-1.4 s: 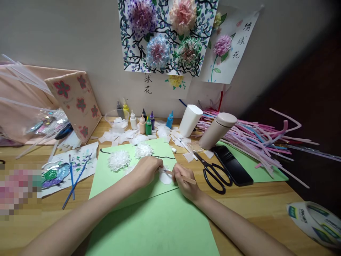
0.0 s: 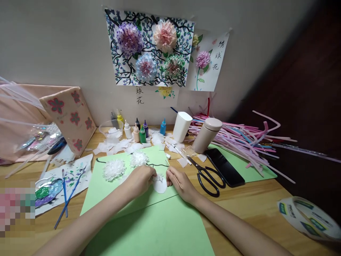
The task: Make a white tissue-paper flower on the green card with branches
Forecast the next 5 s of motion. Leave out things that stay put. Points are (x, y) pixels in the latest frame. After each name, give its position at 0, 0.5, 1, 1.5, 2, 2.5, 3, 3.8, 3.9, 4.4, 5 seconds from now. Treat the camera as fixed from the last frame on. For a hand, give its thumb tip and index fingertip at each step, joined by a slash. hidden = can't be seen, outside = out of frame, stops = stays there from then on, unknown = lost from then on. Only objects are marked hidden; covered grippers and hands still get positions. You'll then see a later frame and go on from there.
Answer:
wooden craft stick: (175, 177) (185, 162) (187, 167) (182, 174) (187, 174) (182, 178) (182, 177) stops
left hand: (149, 180)/(155, 179) (153, 183)/(155, 179) (157, 178)/(155, 176) (166, 175)/(163, 177) (162, 173)/(160, 176) (162, 174)/(159, 177) (147, 176)/(149, 177) stops
right hand: (168, 172)/(168, 181) (178, 163)/(178, 164) (177, 167)/(182, 168) (169, 175)/(177, 173) (179, 167)/(176, 170) (183, 167)/(176, 185) (181, 165)/(175, 184) stops

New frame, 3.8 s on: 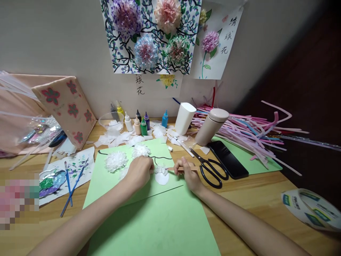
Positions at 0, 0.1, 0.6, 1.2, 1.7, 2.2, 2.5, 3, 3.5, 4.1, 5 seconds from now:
wooden craft stick: (183, 169) (183, 169) (181, 169) (181, 170) (180, 170) (183, 178) (181, 176) (179, 175) (179, 173) (182, 162) (181, 163)
right hand: (183, 157)/(176, 176) (182, 158)/(176, 176) (182, 156)/(177, 177) (181, 158)/(177, 178) (180, 160)/(176, 178) (181, 169)/(179, 185) (178, 168)/(177, 183) (177, 166)/(176, 181) (179, 162)/(177, 179) (183, 152)/(177, 164) (176, 154)/(175, 164)

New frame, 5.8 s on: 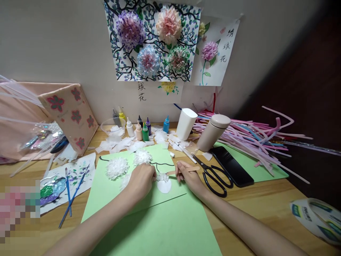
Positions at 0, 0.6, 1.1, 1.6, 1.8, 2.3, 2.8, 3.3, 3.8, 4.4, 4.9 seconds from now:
wooden craft stick: (183, 171) (182, 174) (182, 173) (178, 149) (172, 147) (183, 166) (180, 179) (186, 184) (182, 183) (183, 184) (181, 190)
white tissue-paper piece: hidden hidden hidden hidden (168, 139) (167, 167) (163, 183) (162, 191) (164, 186) (166, 187) (164, 183)
left hand: (150, 176)/(153, 179) (151, 176)/(154, 179) (150, 177)/(153, 179) (148, 178)/(154, 179) (148, 178)/(153, 180) (159, 165)/(158, 161) (160, 176)/(159, 179) (156, 187)/(158, 190) (158, 185)/(161, 187) (159, 182)/(163, 184) (158, 178)/(161, 180)
right hand: (178, 162)/(177, 173) (176, 165)/(177, 179) (176, 163)/(176, 177) (169, 152)/(169, 151) (168, 148)/(166, 148) (172, 165)/(178, 163) (168, 177)/(174, 178) (186, 172)/(179, 190) (178, 174)/(176, 190) (182, 174)/(179, 190) (178, 181)/(178, 195)

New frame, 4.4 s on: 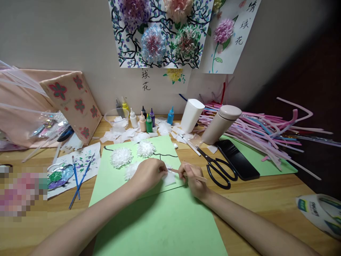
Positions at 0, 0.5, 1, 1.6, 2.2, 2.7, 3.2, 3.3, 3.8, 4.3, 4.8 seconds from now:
white tissue-paper piece: (169, 177) (167, 173) (166, 169) (166, 169) (166, 169) hidden hidden hidden hidden hidden hidden
left hand: (162, 172)/(166, 174) (161, 168)/(165, 170) (150, 166)/(154, 169) stops
right hand: (186, 165)/(182, 180) (182, 171)/(181, 185) (180, 163)/(180, 178) (181, 166)/(179, 181) (181, 165)/(179, 180) (180, 161)/(179, 177) (180, 163)/(179, 178) stops

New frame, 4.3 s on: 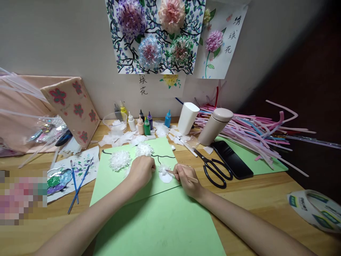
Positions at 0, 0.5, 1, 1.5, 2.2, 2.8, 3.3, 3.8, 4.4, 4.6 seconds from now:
wooden craft stick: (182, 176) (182, 176) (181, 177) (182, 175) (188, 176) (190, 174) (184, 178) (182, 174) (181, 177) (181, 177)
white tissue-paper piece: hidden hidden hidden hidden hidden (152, 138) (161, 167) (163, 177) (164, 174) (165, 173)
left hand: (149, 169)/(153, 171) (149, 169)/(153, 171) (149, 169)/(154, 171) (149, 169)/(153, 172) (148, 136)/(144, 137) (152, 136)/(148, 140) (158, 163)/(156, 165) (160, 177)/(161, 177) (157, 169)/(160, 171) (158, 168)/(160, 171)
right hand: (178, 165)/(178, 179) (178, 165)/(178, 179) (177, 167)/(177, 181) (178, 165)/(178, 180) (186, 167)/(184, 184) (188, 165)/(185, 181) (180, 168)/(180, 183) (177, 166)/(176, 180) (178, 170)/(178, 184) (177, 169)/(177, 183)

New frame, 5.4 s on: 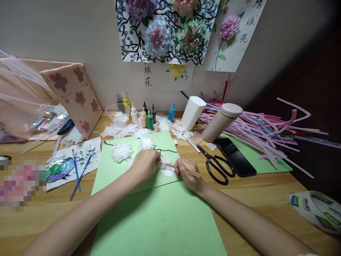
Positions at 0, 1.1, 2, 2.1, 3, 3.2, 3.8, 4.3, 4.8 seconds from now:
left hand: (156, 162)/(158, 163) (153, 163)/(158, 165) (155, 163)/(158, 165) (155, 163)/(158, 165) (140, 130)/(137, 131) (141, 130)/(140, 131) (137, 128)/(138, 127) stops
right hand: (179, 161)/(179, 175) (179, 161)/(179, 176) (177, 159)/(178, 174) (177, 159)/(178, 174) (185, 160)/(182, 175) stops

